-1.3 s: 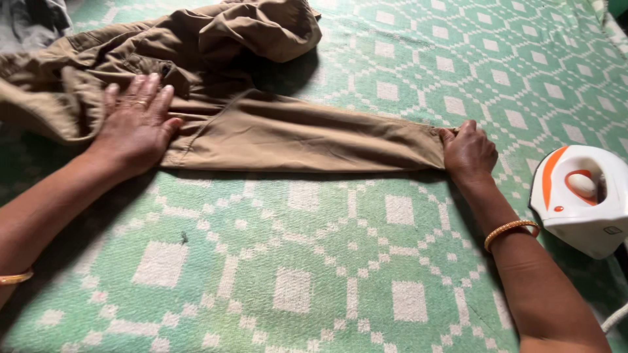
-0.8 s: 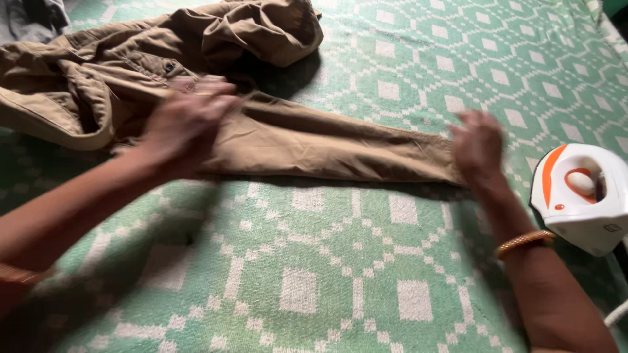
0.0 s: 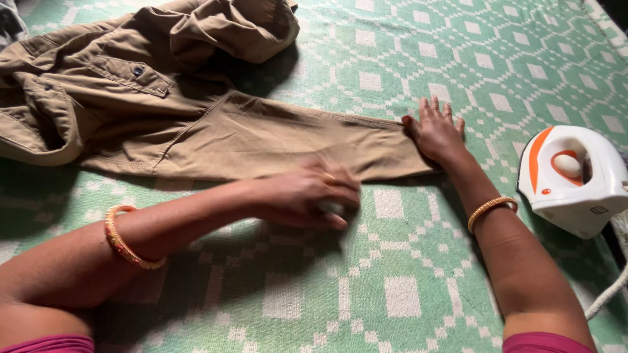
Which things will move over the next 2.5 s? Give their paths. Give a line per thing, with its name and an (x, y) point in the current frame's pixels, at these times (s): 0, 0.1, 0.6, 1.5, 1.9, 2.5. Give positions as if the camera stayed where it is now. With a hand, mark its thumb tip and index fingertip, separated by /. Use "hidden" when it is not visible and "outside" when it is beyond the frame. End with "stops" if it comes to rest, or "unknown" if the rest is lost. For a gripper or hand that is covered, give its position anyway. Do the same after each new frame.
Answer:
left hand: (347, 222)/(357, 206) (360, 203)/(367, 204) (330, 160)/(334, 125) (289, 134)/(281, 102) (257, 121)/(248, 89) (258, 121)/(248, 90)
right hand: (401, 118)/(423, 100) (404, 116)/(425, 101) (392, 175)/(393, 184) (390, 150)/(406, 119) (401, 144)/(417, 118) (383, 152)/(396, 121)

